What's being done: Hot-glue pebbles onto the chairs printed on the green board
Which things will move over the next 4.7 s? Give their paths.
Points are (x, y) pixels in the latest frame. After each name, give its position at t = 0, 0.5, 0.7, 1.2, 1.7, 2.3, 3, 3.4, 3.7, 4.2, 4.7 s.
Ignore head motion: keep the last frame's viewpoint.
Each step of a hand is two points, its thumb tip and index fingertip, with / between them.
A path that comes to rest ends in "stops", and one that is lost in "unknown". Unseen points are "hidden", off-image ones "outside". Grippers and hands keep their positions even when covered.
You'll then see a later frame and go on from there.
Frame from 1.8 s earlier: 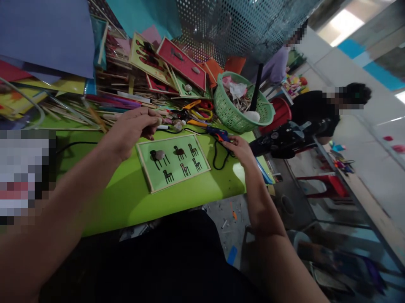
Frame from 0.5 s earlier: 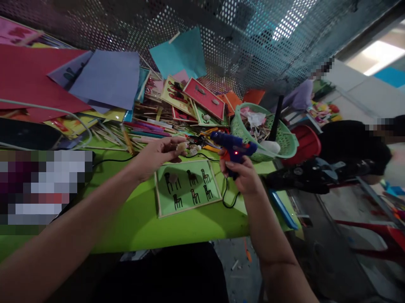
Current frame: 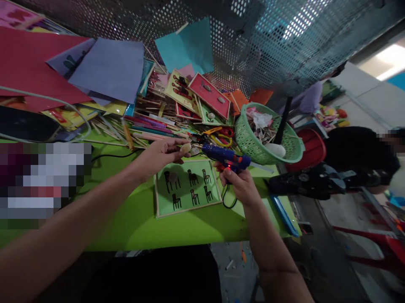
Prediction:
blue hot glue gun: (227, 157) (220, 160) (220, 160) (220, 160) (219, 160) (219, 160) (219, 159) (218, 160) (219, 159) (224, 158) (256, 152)
right hand: (222, 169)/(216, 167) (217, 170)/(213, 170) (216, 171)/(213, 171) (216, 170)/(214, 172) (214, 170)/(216, 174) (214, 171)/(215, 175) (214, 171)/(215, 175) (213, 171)/(214, 174) (214, 170)/(215, 175) (220, 167)/(219, 172) (257, 161)/(240, 167)

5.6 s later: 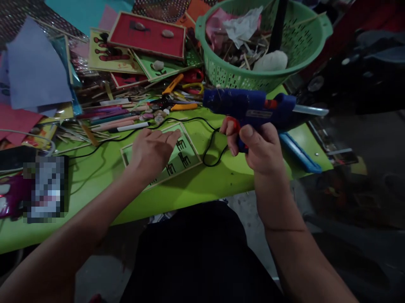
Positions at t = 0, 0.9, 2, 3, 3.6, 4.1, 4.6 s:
blue hot glue gun: (250, 109) (262, 108) (262, 109) (258, 109) (245, 110) (226, 107) (207, 104)
left hand: (172, 143)/(180, 134) (170, 145)/(180, 138) (173, 145)/(180, 143) (162, 129)/(159, 138) unknown
right hand: (246, 126)/(229, 133) (256, 126)/(235, 135) (256, 128)/(236, 135) (254, 124)/(235, 133) (243, 125)/(232, 133) (222, 120)/(223, 117) (205, 113)/(212, 114)

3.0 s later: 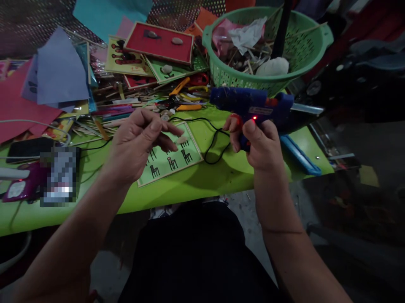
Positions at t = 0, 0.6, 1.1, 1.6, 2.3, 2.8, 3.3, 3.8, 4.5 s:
blue hot glue gun: (253, 107) (241, 108) (226, 107) (209, 105) (218, 103) (217, 112) (208, 113) (196, 114) (196, 114)
small dark grey pebble: hidden hidden hidden hidden hidden hidden (134, 107) (136, 115) (137, 114)
right hand: (249, 120)/(234, 130) (241, 122)/(231, 130) (223, 119)/(225, 117) (208, 112)/(215, 114) (215, 114)/(223, 116) (219, 117)/(226, 121) (159, 112)/(160, 103) (144, 119)/(138, 118) (139, 119)/(152, 123)

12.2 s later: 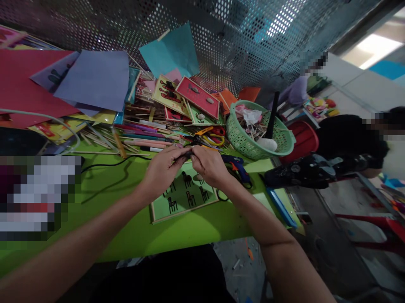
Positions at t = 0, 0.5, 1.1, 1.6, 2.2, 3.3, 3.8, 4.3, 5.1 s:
small dark grey pebble: (191, 151) (189, 152) (190, 152) (190, 151) (189, 151) (188, 151) (171, 137) (178, 143) (187, 152)
left hand: (186, 157)/(194, 152) (188, 156)/(194, 152) (188, 156)/(193, 152) (185, 157)/(191, 149) (187, 156)/(193, 150) (188, 154)/(191, 150) (174, 140)/(176, 137) (180, 145)/(181, 140) (186, 154)/(191, 150)
right hand: (191, 155)/(192, 160) (188, 156)/(193, 161) (191, 156)/(192, 161) (191, 154)/(192, 159) (191, 153)/(193, 158) (198, 147)/(197, 154) (194, 140)/(193, 149) (187, 143)/(189, 143) (189, 151)/(192, 159)

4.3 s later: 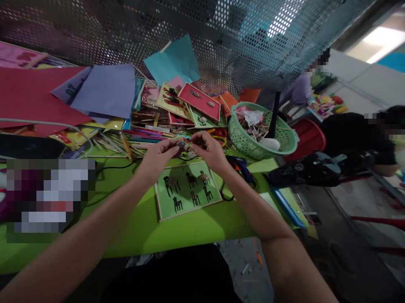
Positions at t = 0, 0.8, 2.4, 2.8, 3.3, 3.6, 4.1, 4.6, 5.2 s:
small dark grey pebble: (182, 145) (190, 153) (170, 143) hidden hidden hidden (187, 156) (187, 163) (187, 164)
left hand: (183, 147)/(184, 142) (190, 155)/(194, 152) (167, 141)/(174, 141) unknown
right hand: (190, 145)/(191, 145) (192, 153)/(195, 160) (216, 145)/(209, 136) unknown

